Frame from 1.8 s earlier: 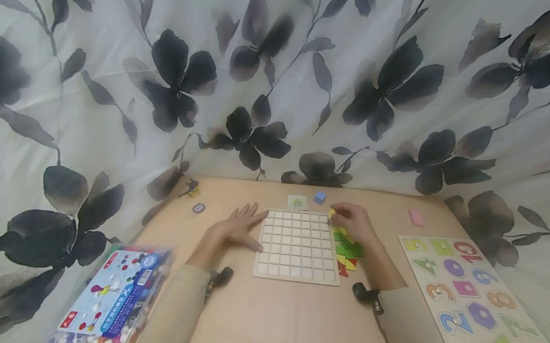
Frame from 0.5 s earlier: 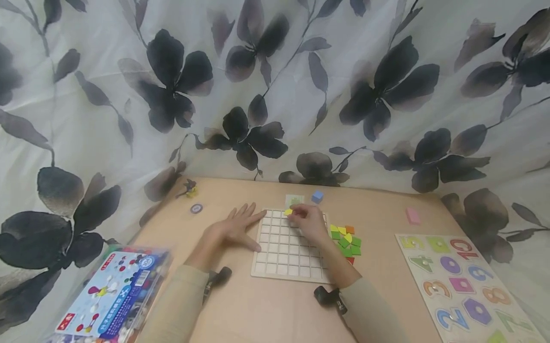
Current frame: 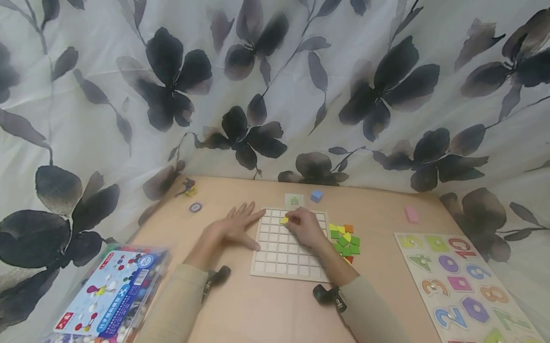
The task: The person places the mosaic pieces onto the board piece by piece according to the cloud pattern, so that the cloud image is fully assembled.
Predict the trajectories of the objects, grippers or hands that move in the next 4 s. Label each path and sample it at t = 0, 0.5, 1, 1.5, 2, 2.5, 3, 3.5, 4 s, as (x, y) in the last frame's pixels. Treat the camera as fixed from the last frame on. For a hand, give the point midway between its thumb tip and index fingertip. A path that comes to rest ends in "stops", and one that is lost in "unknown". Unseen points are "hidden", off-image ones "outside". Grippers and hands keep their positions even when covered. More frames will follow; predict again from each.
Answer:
orange square mosaic piece: (349, 229) (349, 229) (349, 229) (349, 229) (349, 229) (349, 229) (348, 228) (349, 227) (346, 213)
right hand: (283, 222) (283, 222) (289, 211) (314, 201) (338, 208) (344, 223) (344, 227) (345, 228) (345, 212)

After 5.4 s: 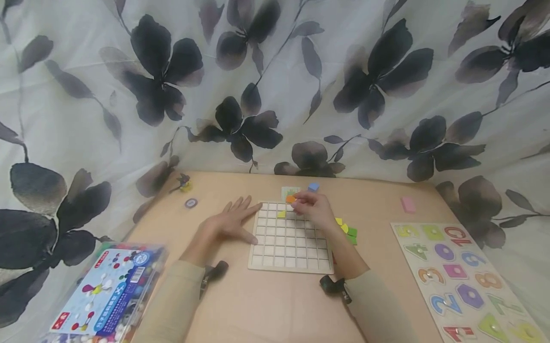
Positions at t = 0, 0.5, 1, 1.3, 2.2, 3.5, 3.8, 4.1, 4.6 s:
orange square mosaic piece: (290, 199) (289, 206) (291, 213) stops
right hand: (291, 201) (289, 208) (291, 214) (291, 215) (293, 209) (325, 211) (327, 216) stops

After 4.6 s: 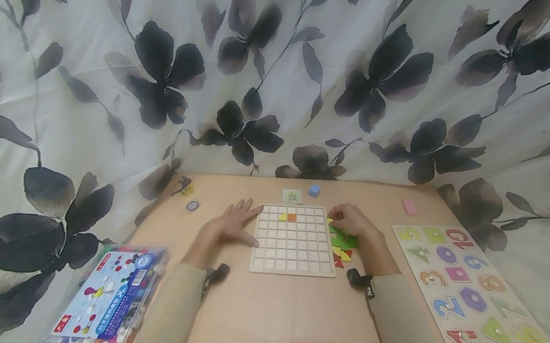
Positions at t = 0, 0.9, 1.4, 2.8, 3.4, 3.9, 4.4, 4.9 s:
yellow triangular mosaic piece: (331, 220) (329, 216) (319, 213) (299, 216) stops
right hand: (328, 221) (327, 214) (316, 211) (297, 215) (297, 217) (297, 218) (303, 209) (323, 200)

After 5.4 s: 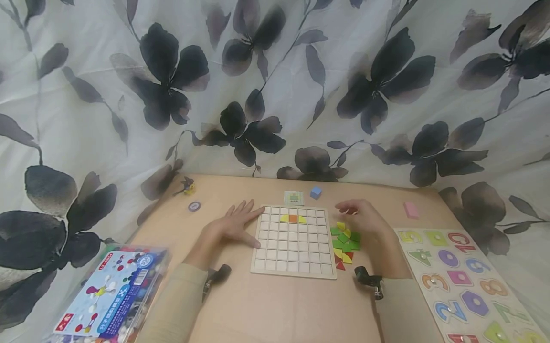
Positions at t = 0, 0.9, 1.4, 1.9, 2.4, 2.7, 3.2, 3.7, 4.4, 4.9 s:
yellow triangular mosaic piece: (340, 226) (340, 225) (341, 223) (331, 211) (311, 206) (294, 209) (280, 218) (274, 224) stops
right hand: (338, 212) (337, 225) (338, 223) (329, 209) (311, 207) (293, 212) (278, 220) (271, 227) stops

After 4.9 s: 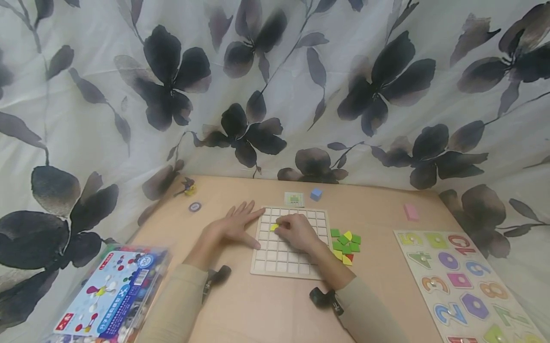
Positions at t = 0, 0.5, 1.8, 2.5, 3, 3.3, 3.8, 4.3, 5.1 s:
green square mosaic piece: (335, 232) (335, 232) (335, 232) (335, 233) (335, 232) (335, 231) (331, 223) (318, 215) (297, 216)
right hand: (273, 228) (288, 213) (331, 226) (333, 233) (333, 233) (334, 232) (329, 218) (316, 212) (296, 217)

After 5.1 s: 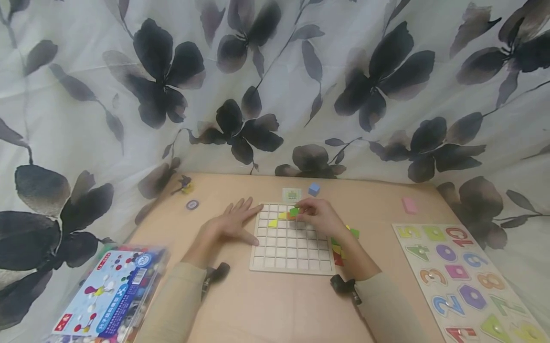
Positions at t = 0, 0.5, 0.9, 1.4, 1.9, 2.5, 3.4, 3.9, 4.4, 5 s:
green square mosaic piece: (294, 212) (288, 217) (287, 221) (285, 224) stops
right hand: (294, 213) (287, 218) (285, 223) (284, 227) (283, 227) (284, 222) (316, 209) (335, 206) (351, 213) (355, 232)

